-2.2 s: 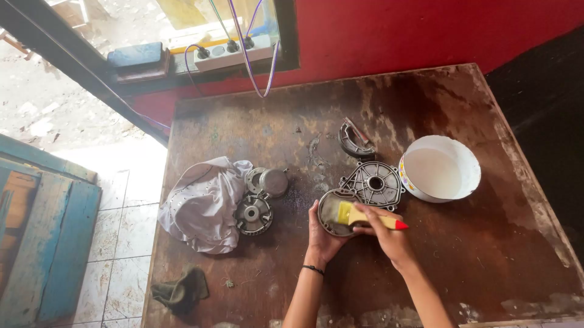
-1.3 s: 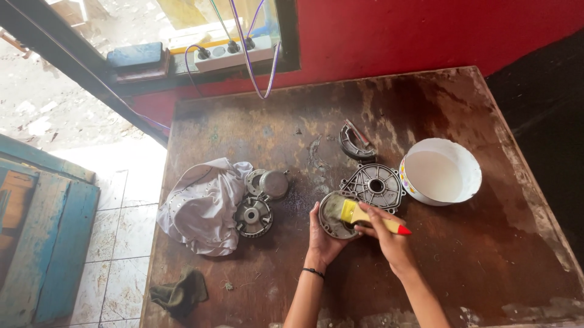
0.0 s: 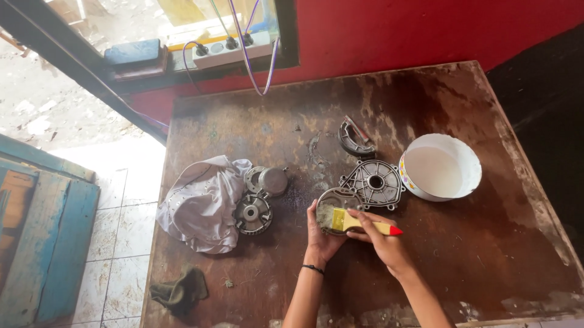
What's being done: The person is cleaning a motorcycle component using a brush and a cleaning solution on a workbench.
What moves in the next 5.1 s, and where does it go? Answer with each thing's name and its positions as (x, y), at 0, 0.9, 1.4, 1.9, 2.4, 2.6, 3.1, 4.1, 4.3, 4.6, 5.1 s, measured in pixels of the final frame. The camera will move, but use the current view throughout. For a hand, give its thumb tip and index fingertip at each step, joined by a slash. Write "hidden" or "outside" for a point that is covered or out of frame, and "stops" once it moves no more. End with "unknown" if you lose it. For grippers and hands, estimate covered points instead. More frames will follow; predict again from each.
yellow paintbrush with red tip: (359, 222) (357, 222) (369, 211) (375, 222) (374, 218) (381, 217) (367, 231) (370, 233) (382, 218) (384, 219) (373, 233)
right hand: (362, 216)/(350, 211) (361, 216)/(350, 211) (375, 205)/(364, 199) (377, 216)/(366, 212) (381, 212)/(369, 207) (388, 209)/(375, 206) (369, 226)/(357, 223) (375, 227)/(362, 223) (390, 210)/(377, 206) (393, 212)/(381, 207) (378, 226)/(366, 224)

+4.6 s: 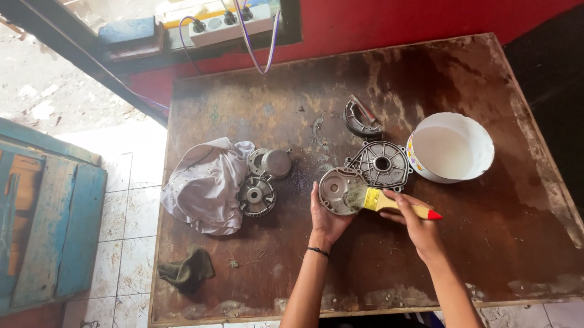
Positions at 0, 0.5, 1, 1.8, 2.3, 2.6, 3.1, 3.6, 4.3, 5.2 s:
yellow paintbrush with red tip: (391, 203) (380, 217) (389, 210) (385, 211) (381, 216) (381, 213) (370, 212) (357, 222) (339, 212) (315, 214)
round metal cover plate: (342, 191) (342, 191) (344, 192) (342, 192) (344, 192) (341, 193) (317, 195) (317, 198) (263, 192) (266, 194)
left hand: (313, 183)/(344, 175) (310, 183)/(343, 177) (312, 183)/(346, 177) (311, 183)/(345, 177) (312, 184)/(344, 179) (309, 185)/(343, 178) (286, 198)/(314, 179) (288, 205)/(312, 189) (231, 205)/(246, 177) (238, 209)/(255, 184)
right hand: (401, 197)/(388, 191) (384, 211)/(372, 208) (396, 203)/(383, 198) (397, 205)/(383, 199) (387, 210)/(374, 204) (390, 207)/(376, 202) (378, 208)/(364, 202) (359, 221)/(348, 216) (346, 209)/(331, 201) (318, 212)/(305, 208)

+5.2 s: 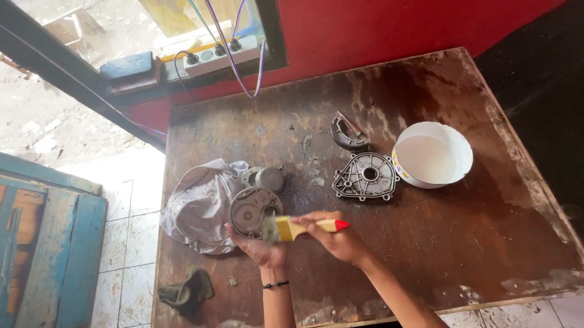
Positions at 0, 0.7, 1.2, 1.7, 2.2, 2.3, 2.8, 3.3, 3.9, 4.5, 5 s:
yellow paintbrush with red tip: (303, 228) (346, 217) (342, 217) (353, 204) (353, 223) (360, 210) (351, 226) (361, 213) (365, 213) (367, 211) (351, 226)
round metal cover plate: (255, 212) (315, 204) stops
left hand: (228, 229)/(244, 203) (285, 201)/(321, 191) (290, 202)/(319, 194) (290, 203)/(316, 189) stops
right hand: (305, 225)/(293, 222) (348, 216)/(338, 214) (343, 215)/(333, 213) (357, 196)/(347, 195) (354, 217)/(344, 218) (366, 204)/(355, 202) (353, 219)/(343, 219) (366, 206)/(356, 203) (373, 205)/(363, 201) (376, 204)/(365, 200) (354, 218)/(342, 215)

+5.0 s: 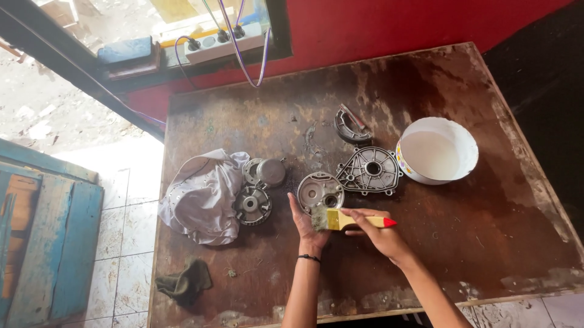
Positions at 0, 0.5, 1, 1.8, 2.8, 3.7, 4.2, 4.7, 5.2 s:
yellow paintbrush with red tip: (353, 220) (369, 203) (351, 214) (357, 204) (362, 213) (368, 212) (359, 224) (368, 210) (358, 221)
right hand: (357, 213)/(344, 210) (377, 195)/(366, 191) (355, 207)/(343, 203) (361, 200)/(351, 191) (366, 207)/(356, 201) (375, 203)/(364, 200) (361, 216)/(349, 214) (375, 202)/(364, 198) (361, 215)/(350, 213)

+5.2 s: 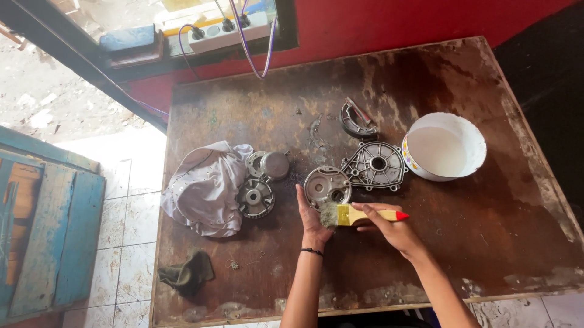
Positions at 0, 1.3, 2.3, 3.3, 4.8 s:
yellow paintbrush with red tip: (363, 215) (361, 217) (361, 218) (364, 215) (376, 199)
right hand: (366, 209)/(355, 206) (364, 210)/(353, 208) (364, 212)/(352, 209) (367, 208)/(355, 206) (382, 192)/(372, 187)

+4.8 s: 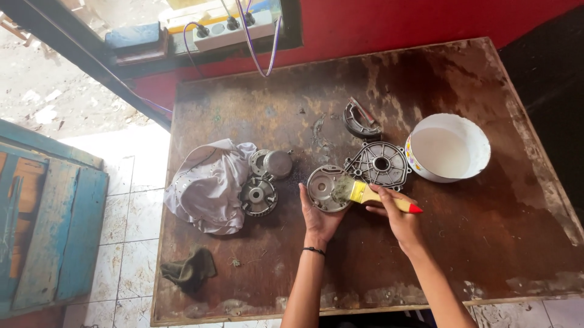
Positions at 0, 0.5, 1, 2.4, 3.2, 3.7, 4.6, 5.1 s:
yellow paintbrush with red tip: (376, 198) (364, 214) (376, 199) (376, 202) (362, 218) (377, 200) (368, 214) (375, 203)
right hand: (383, 191)/(372, 186) (367, 208)/(355, 204) (384, 193)/(373, 188) (384, 196)/(373, 190) (366, 210)/(354, 210) (385, 193)/(374, 189) (371, 207)/(361, 204) (383, 196)/(373, 190)

